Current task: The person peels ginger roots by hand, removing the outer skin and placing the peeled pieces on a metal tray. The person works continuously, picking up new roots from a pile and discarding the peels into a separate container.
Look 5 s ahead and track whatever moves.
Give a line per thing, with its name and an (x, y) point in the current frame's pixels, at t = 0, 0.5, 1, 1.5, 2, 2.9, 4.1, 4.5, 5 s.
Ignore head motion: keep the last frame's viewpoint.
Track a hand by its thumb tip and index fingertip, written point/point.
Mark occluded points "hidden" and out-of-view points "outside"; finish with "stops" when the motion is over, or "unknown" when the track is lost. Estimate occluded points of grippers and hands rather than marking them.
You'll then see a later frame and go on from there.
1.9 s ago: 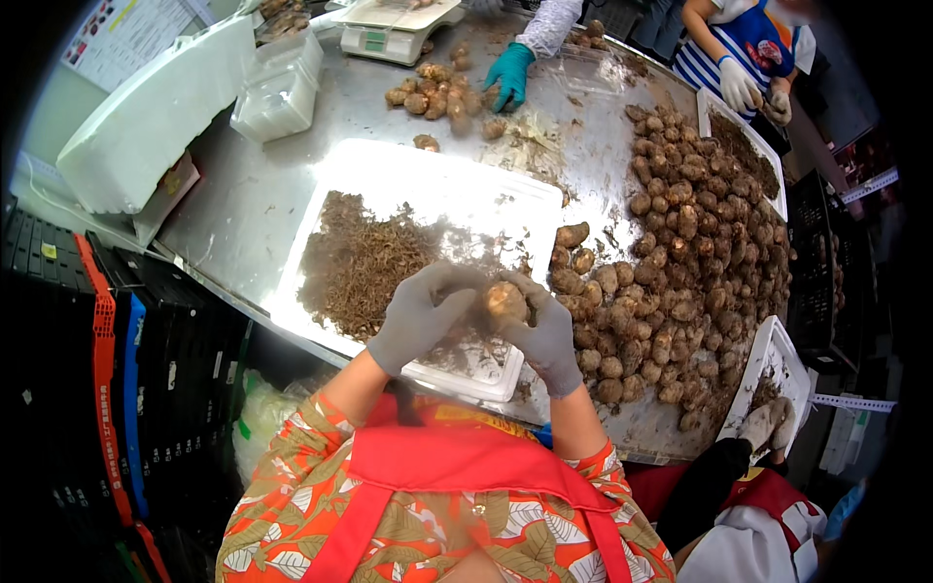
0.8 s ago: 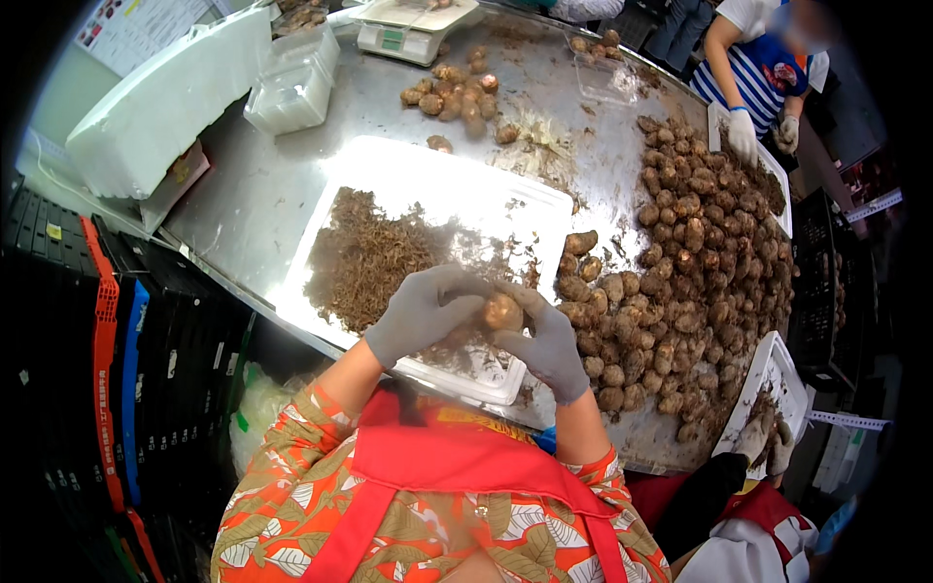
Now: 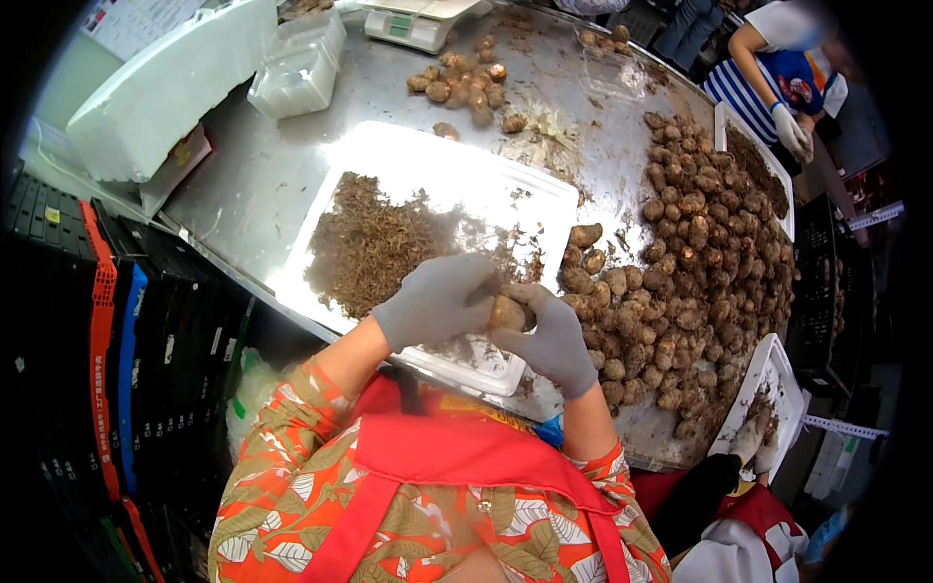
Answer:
round brown root: (507, 313) (517, 293) (507, 299) (520, 286) (499, 297) (492, 296) (469, 186) (473, 130) (473, 130)
left hand: (485, 296)/(485, 288) (482, 304)/(476, 295) (486, 293)/(489, 282) (473, 299)/(467, 290) (499, 306)/(500, 278) (489, 320)/(490, 271) (493, 186)/(492, 175) (495, 294)/(491, 305) (508, 307)/(519, 292)
right hand: (497, 332)/(503, 292) (506, 312)/(518, 267) (497, 317)/(510, 275) (507, 306)/(521, 263) (502, 320)/(505, 280) (537, 293)/(530, 300) (533, 319)/(528, 311) (599, 250)/(606, 244) (580, 275)/(591, 237)

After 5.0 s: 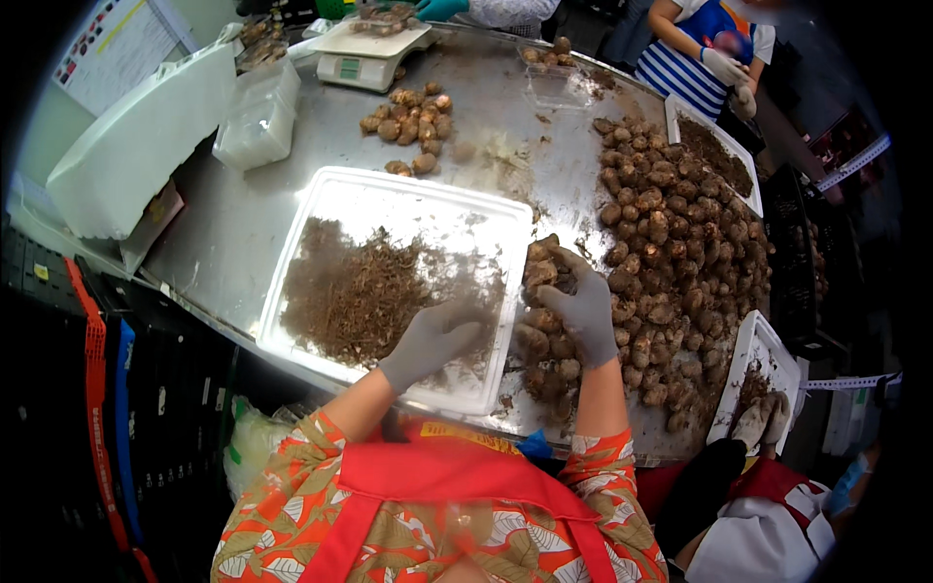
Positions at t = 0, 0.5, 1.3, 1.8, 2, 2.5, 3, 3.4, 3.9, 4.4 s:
small brown root: (561, 277) (490, 308) (477, 315) (469, 299) (467, 300) (471, 311) (463, 313) (467, 319) (460, 326) (454, 319)
left hand: (474, 329)/(485, 314) (477, 323)/(477, 283) (466, 330)/(471, 296) (456, 312)/(455, 276) (456, 317)/(454, 279) (466, 326)/(469, 297) (458, 325)/(456, 293) (474, 336)/(467, 290) (469, 346)/(456, 289) (464, 335)/(464, 297)
right hand: (540, 290)/(547, 251) (498, 325)/(503, 281) (495, 325)/(490, 301) (475, 340)/(474, 336) (495, 325)/(496, 318) (479, 317)/(489, 265) (482, 318)/(476, 295) (487, 298)/(484, 295) (472, 324)/(467, 311) (473, 330)/(470, 316)

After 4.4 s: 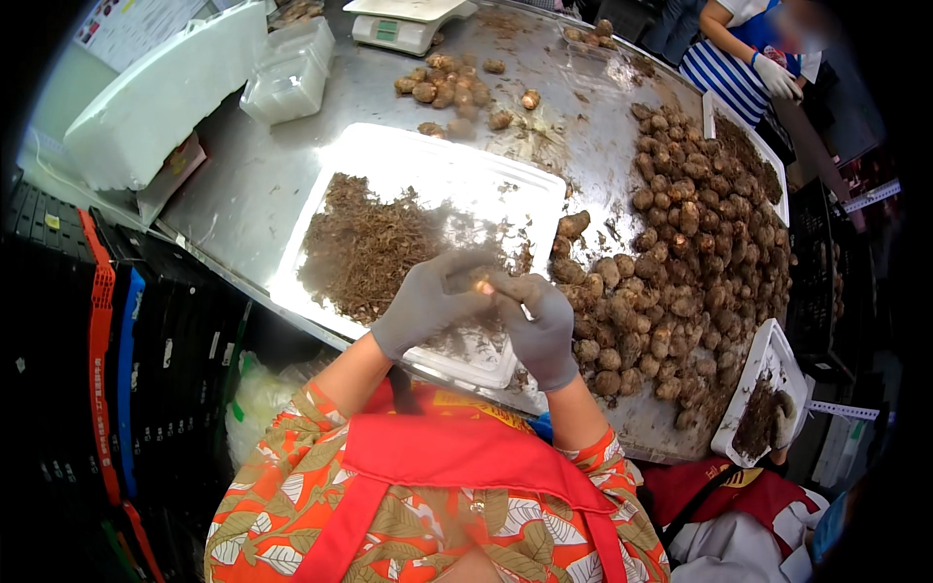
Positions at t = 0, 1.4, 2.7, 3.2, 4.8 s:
left hand: (488, 301)/(491, 263) (486, 311)/(486, 243) (485, 310)/(487, 242) (488, 309)/(483, 237) (469, 266)/(500, 277)
right hand: (498, 297)/(497, 282) (510, 279)/(506, 269) (506, 295)/(497, 282) (520, 277)/(508, 272) (522, 282)/(516, 282)

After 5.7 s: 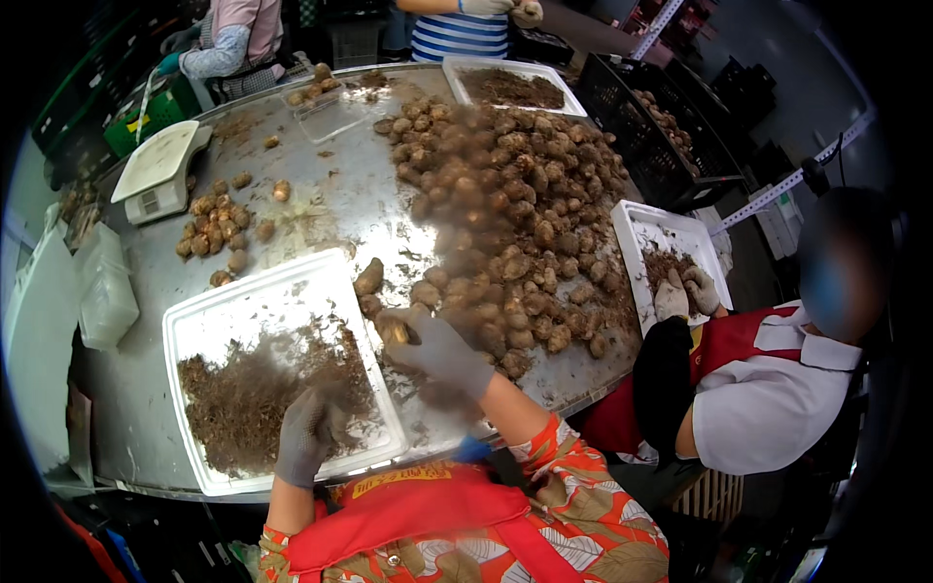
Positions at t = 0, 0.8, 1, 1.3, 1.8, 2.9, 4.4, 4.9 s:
small brown root: (394, 329) (482, 232) hidden hidden hidden hidden hidden hidden
long brown root: (369, 277) (369, 277) (369, 277) (373, 280) (389, 273) (325, 382) (320, 394) (319, 384)
left hand: (312, 393)/(337, 386) (297, 410)/(312, 425) (306, 405)/(327, 429) (315, 410)/(334, 430) (311, 409)/(332, 426) (312, 392)/(304, 383) (298, 401)/(302, 385) (329, 414)/(320, 402)
right hand: (386, 349)/(384, 314) (477, 222)/(472, 225) (449, 242)/(449, 238) (387, 283)/(374, 276) (389, 291)/(392, 267) (340, 394)/(329, 356) (343, 409)/(323, 370) (341, 393)/(326, 360)

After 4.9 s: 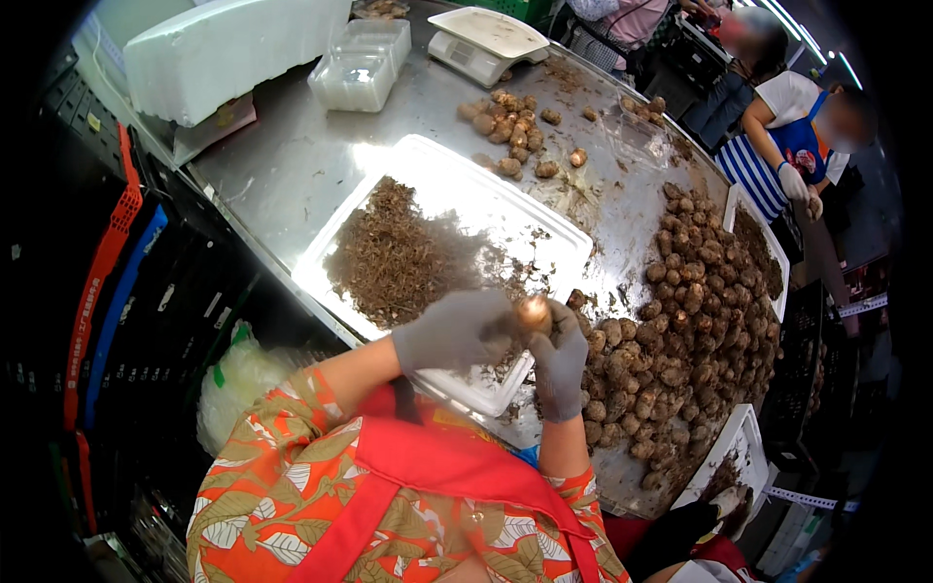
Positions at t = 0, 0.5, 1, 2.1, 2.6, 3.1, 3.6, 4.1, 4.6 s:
long brown root: (532, 316) (540, 312) (532, 315) (512, 328) (520, 318) (525, 307) (514, 298) (509, 299) (512, 311)
left hand: (506, 341)/(507, 326) (503, 307)/(508, 296) (502, 307)/(493, 303) (510, 315)/(489, 308) (494, 301)/(490, 299) (493, 308)/(497, 294) (511, 300)/(514, 283) (513, 289)/(536, 290) (512, 302)/(527, 305)
right hand: (526, 336)/(536, 303) (542, 329)/(536, 300) (523, 336)/(542, 299) (500, 341)/(519, 307) (511, 340)/(532, 305) (515, 320)/(538, 289) (581, 306)/(558, 289) (545, 312)/(548, 289) (516, 323)/(521, 289)

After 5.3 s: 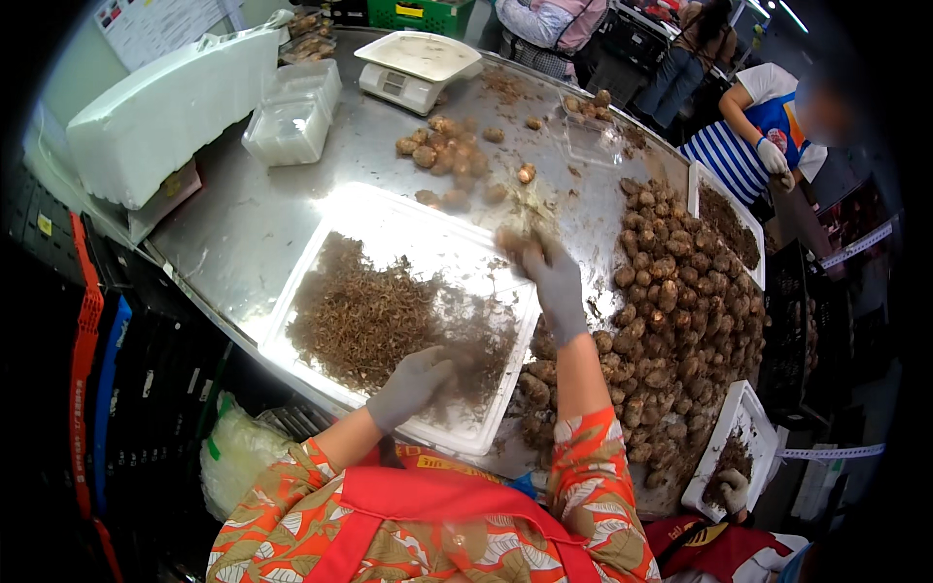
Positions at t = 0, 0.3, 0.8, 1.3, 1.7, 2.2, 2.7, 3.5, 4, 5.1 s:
long brown root: (515, 245) (502, 222) (479, 183) stops
brown root with orange tip: hidden hidden hidden hidden (544, 324) (534, 355) (488, 375) (490, 380) (482, 363) (483, 365)
left hand: (451, 366)/(466, 366) (451, 369)/(463, 372) (463, 375)/(459, 391) (457, 373)/(465, 378) (459, 380)/(466, 383) (492, 371)/(490, 370) (480, 349)/(484, 356) (487, 394)/(487, 357) (477, 377)/(476, 340) (473, 376)/(478, 336)
right hand: (521, 244)/(524, 234) (499, 285)/(497, 275) (545, 361)/(540, 364) (646, 305)/(645, 298) (536, 326)/(544, 322) (535, 366)/(540, 333) (491, 385)/(492, 349) (511, 355)/(496, 351) (511, 371)/(499, 346) (520, 355)/(504, 343)

